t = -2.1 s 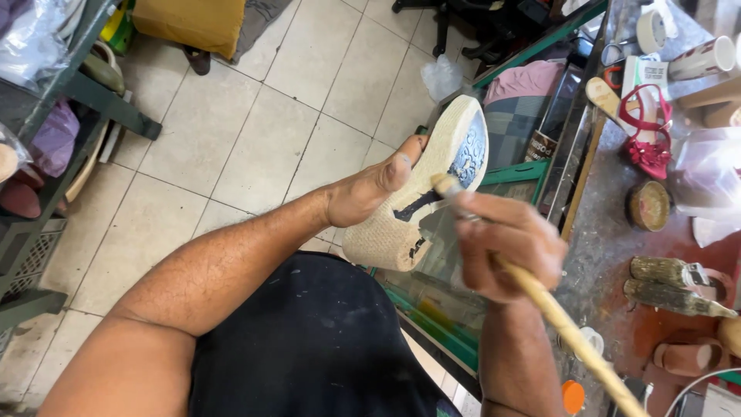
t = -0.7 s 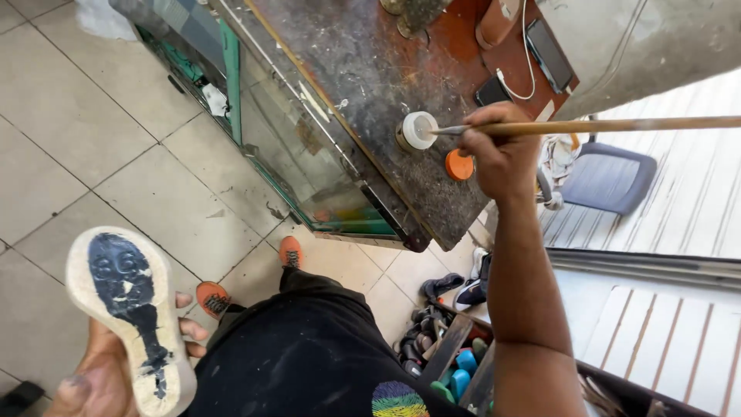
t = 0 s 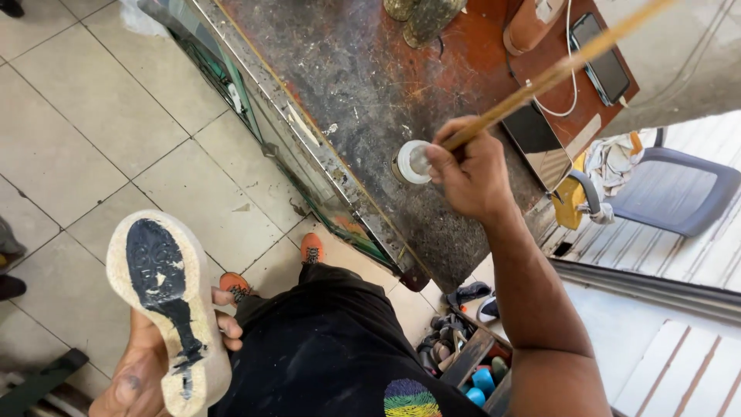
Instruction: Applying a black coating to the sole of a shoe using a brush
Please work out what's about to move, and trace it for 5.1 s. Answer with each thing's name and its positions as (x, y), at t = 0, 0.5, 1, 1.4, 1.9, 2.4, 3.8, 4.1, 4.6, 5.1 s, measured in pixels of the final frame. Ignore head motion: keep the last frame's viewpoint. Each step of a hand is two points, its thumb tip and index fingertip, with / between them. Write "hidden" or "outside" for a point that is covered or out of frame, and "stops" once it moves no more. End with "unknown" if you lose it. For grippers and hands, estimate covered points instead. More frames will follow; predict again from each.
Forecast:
cream woven heeled shoe sole: (171, 310) (195, 292) (69, 339) outside outside outside outside outside outside outside
long wooden-handled brush: (544, 81) (547, 113) (341, 293) (184, 411) outside outside outside (88, 416) (71, 384) (114, 333)
left hand: (123, 387)/(177, 255) (166, 364)/(200, 263) outside/(103, 287) outside outside outside outside outside outside outside
right hand: (431, 148)/(443, 141) (499, 122)/(495, 126) (327, 310)/(320, 287) outside/(120, 416) outside outside outside outside outside (10, 363)/(45, 354)

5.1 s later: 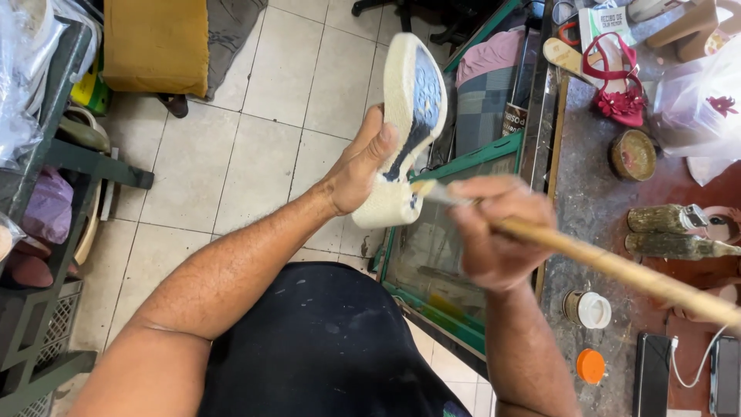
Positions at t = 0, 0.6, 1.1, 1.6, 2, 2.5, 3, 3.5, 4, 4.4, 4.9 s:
cream woven heeled shoe sole: (405, 137) (383, 112) (381, 127) (402, 138) (423, 151) (396, 141) (510, 236) (606, 256) (586, 228) (483, 206) (473, 269)
long wooden-handled brush: (585, 253) (583, 225) (572, 240) (550, 235) (541, 224) (545, 311) outside outside (739, 361) outside (739, 386)
left hand: (397, 132)/(417, 112) (387, 139)/(395, 90) (380, 159)/(395, 105) (379, 217)/(404, 118) (390, 242)/(410, 135) (379, 176)/(406, 112) (510, 221)/(517, 235) (602, 237)/(600, 250) (559, 240)/(553, 198) (499, 168)/(496, 131) (479, 203)/(489, 194)
right hand: (456, 207)/(479, 220) (461, 201)/(489, 205) (453, 199)/(479, 204) (436, 218)/(468, 213) (425, 237)/(450, 232) (430, 264)/(453, 273) (669, 389)/(674, 398) (643, 340)/(652, 341) (612, 320)/(615, 320) (660, 328)/(673, 332) outside/(732, 358)

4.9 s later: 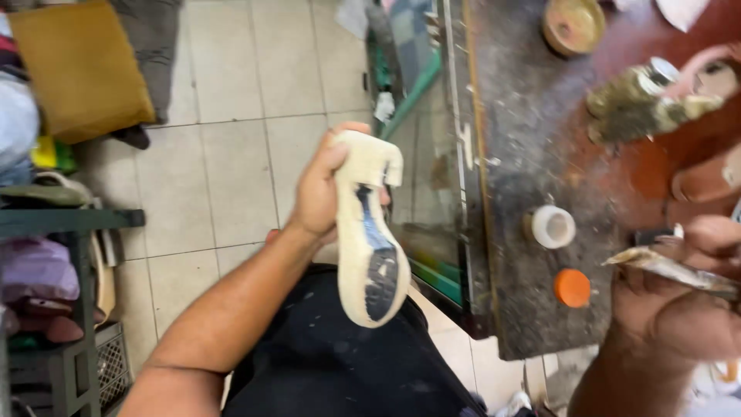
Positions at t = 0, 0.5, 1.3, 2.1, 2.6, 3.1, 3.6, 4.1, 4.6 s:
cream woven heeled shoe sole: (369, 226) (276, 235) (218, 223) (203, 215) (225, 225) (243, 225) (240, 225) (255, 221) (263, 224)
long wooden-handled brush: (706, 280) (438, 261) (336, 227) (387, 190) (381, 176) (373, 209) (393, 158) (391, 223) (433, 204)
left hand: (347, 149)/(365, 133) (244, 136)/(274, 120) (168, 104)/(203, 90) (150, 128)/(181, 93) (179, 119)/(215, 97) (193, 110)/(231, 98) (196, 113)/(227, 98) (200, 107)/(229, 95) (224, 120)/(249, 104)
right hand: (730, 259)/(692, 247) (306, 195)/(324, 197) (220, 180)/(212, 194) (251, 161)/(284, 167) (233, 157)/(263, 161) (226, 194)/(250, 217) (247, 141)/(277, 154) (235, 192)/(258, 212) (285, 164)/(317, 184)

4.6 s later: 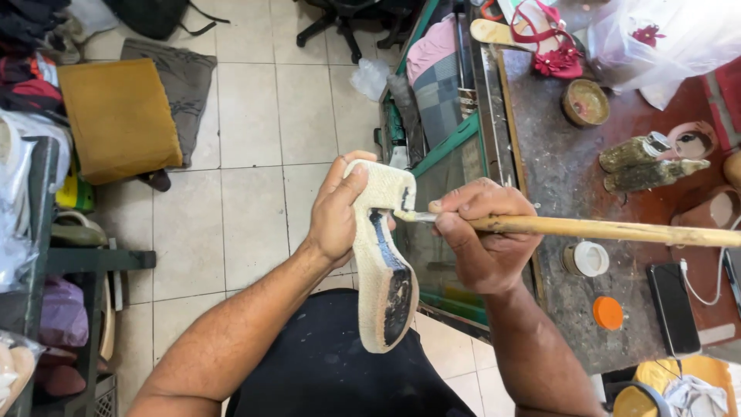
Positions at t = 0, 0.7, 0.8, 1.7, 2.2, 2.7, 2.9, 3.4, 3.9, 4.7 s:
cream woven heeled shoe sole: (383, 250) (414, 290) (418, 290) (401, 272) (450, 266) (456, 278) (464, 276) (458, 276) (443, 274) (433, 262)
long wooden-handled brush: (579, 227) outside outside (718, 288) (667, 308) (562, 297) (564, 301) (589, 303) (601, 274) (588, 243)
left hand: (364, 167)/(376, 156) (416, 227)/(421, 218) (417, 228)/(424, 217) (385, 200)/(393, 204) (427, 178)/(442, 182) (420, 169)/(433, 178) (418, 172)/(431, 182) (416, 168)/(429, 173) (415, 164)/(436, 160) (408, 168)/(431, 159)
right hand: (446, 200)/(473, 215) (636, 272)/(640, 270) (623, 263)/(628, 264) (659, 263)/(652, 269) (590, 292)/(617, 283) (477, 244)/(473, 256) (485, 238)/(475, 255) (495, 239)/(492, 253) (478, 238)/(499, 233) (496, 263)/(510, 249)

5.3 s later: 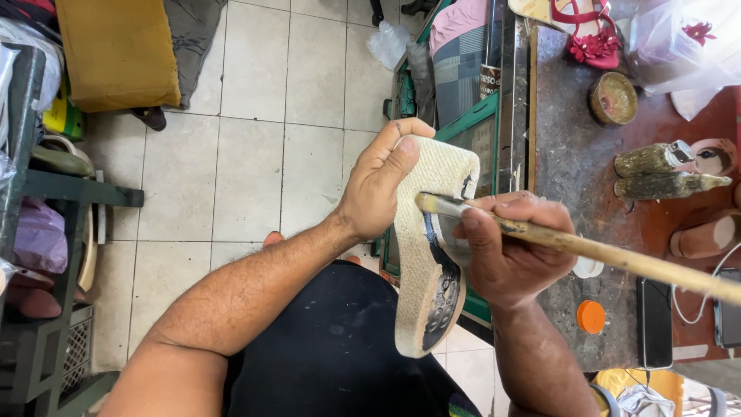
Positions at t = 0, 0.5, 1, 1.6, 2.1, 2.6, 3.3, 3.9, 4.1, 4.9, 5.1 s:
cream woven heeled shoe sole: (428, 246) (443, 243) (450, 240) (437, 250) (411, 243) (368, 255) stops
long wooden-handled brush: (585, 248) (584, 254) (579, 289) (600, 300) (573, 286) (502, 313) (497, 270) (494, 285) (499, 304) (520, 299) (518, 283)
left hand: (411, 140)/(434, 136) (404, 132)/(422, 136) (404, 132)/(417, 143) (409, 133)/(425, 137) (397, 140)/(423, 131) (358, 183)/(385, 169) (351, 182)/(376, 170) (346, 187)/(366, 178) (346, 185)/(362, 177) (344, 171)/(358, 173) (347, 167)/(361, 166)
right hand: (473, 208)/(503, 213) (459, 201)/(488, 208) (470, 209)/(473, 233) (452, 218)/(470, 235) (437, 228)/(460, 239) (399, 276)/(411, 284) (395, 249)/(418, 247) (381, 243)/(404, 244) (373, 237)/(391, 240) (391, 227)/(404, 239) (387, 228)/(400, 237)

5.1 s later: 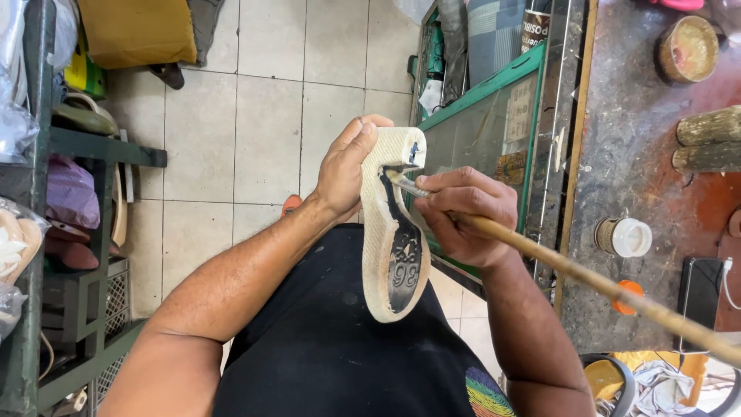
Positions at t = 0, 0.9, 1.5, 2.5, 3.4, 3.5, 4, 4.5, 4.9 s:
cream woven heeled shoe sole: (391, 222) (387, 205) (392, 204) (433, 190) (426, 195) (424, 194) (426, 204) (409, 196) (410, 199)
long wooden-handled brush: (562, 264) (571, 255) (644, 333) outside outside outside (674, 280) (562, 233) (565, 293)
left hand: (370, 127)/(386, 125) (377, 117)/(402, 107) (389, 139)/(415, 111) (431, 124)/(451, 117) (429, 128)/(448, 124) (426, 125)/(446, 119) (434, 135)/(451, 124) (400, 121)/(440, 115) (394, 125)/(442, 119)
right hand: (413, 196)/(428, 207) (436, 216)/(462, 224) (499, 292)/(511, 300) (657, 233)/(667, 238) (731, 258)/(729, 266) (721, 257)/(716, 262) (624, 283)/(647, 259) (438, 216)/(467, 210) (435, 208)/(459, 213)

